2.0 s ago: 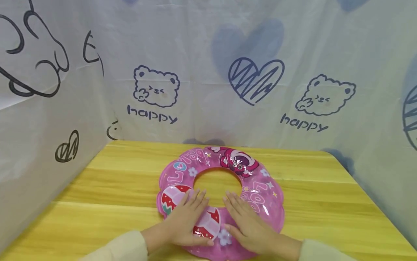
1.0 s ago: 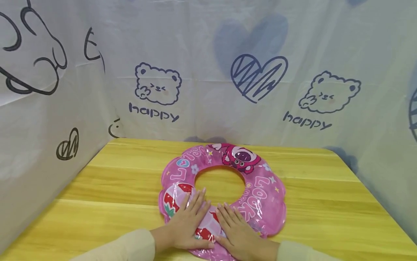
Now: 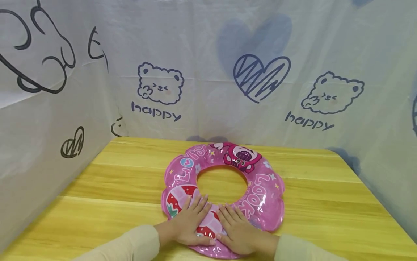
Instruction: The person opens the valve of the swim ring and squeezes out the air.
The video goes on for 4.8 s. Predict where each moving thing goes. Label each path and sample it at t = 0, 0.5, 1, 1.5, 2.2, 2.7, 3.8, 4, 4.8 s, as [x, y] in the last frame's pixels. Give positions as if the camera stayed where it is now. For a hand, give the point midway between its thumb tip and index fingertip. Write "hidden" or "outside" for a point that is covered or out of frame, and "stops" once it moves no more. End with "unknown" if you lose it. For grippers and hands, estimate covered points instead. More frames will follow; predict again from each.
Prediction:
right hand: [214, 217] [214, 218] [217, 219] [231, 218] [227, 213] [225, 216] stops

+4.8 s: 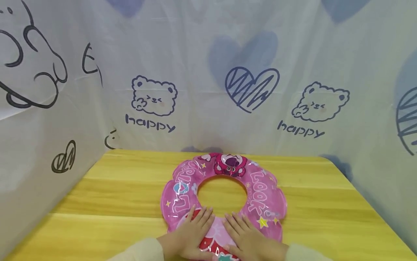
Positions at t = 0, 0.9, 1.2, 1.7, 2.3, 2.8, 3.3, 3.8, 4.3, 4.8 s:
right hand: [221, 227] [221, 227] [221, 226] [221, 226] [231, 227] [232, 228] [232, 227] [232, 227] [237, 221] [228, 223]

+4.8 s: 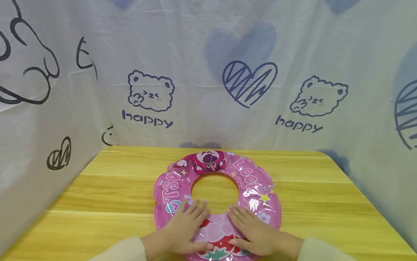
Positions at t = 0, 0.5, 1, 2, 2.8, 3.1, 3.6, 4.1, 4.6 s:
right hand: [226, 220] [220, 225] [219, 228] [218, 228] [222, 229] stops

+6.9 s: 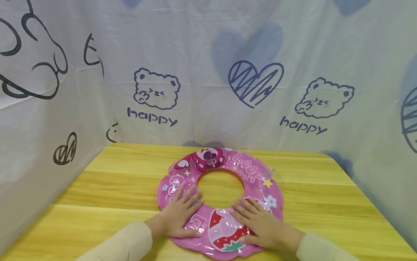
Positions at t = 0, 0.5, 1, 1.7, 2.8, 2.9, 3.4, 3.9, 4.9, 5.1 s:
left hand: [202, 212] [208, 215] [210, 217] [215, 218] [212, 217] [211, 216] [206, 216] [206, 216] unknown
right hand: [231, 219] [240, 212] [228, 211] [221, 216] [225, 218] [228, 216] [233, 215] stops

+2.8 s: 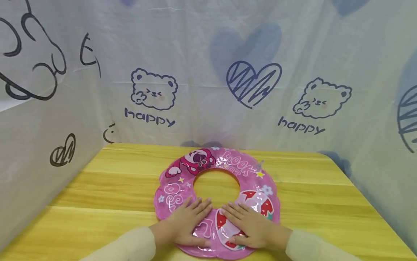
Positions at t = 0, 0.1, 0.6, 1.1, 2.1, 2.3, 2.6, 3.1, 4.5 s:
right hand: [223, 219] [226, 218] [231, 216] [230, 217] [230, 216] [230, 214] [231, 208] [239, 198] [240, 197]

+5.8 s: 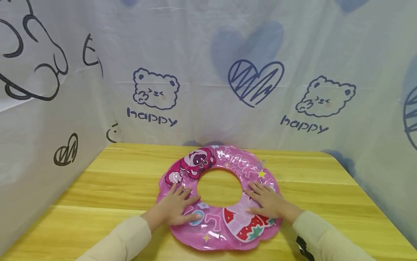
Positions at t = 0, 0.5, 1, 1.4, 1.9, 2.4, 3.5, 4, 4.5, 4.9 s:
left hand: [199, 202] [201, 211] [209, 211] [214, 219] [214, 223] [214, 222] [203, 224] [207, 224] [213, 225] [215, 225]
right hand: [242, 195] [252, 187] [229, 204] [224, 215] [223, 219] [223, 221] [228, 222] [229, 217] [232, 218] [233, 219]

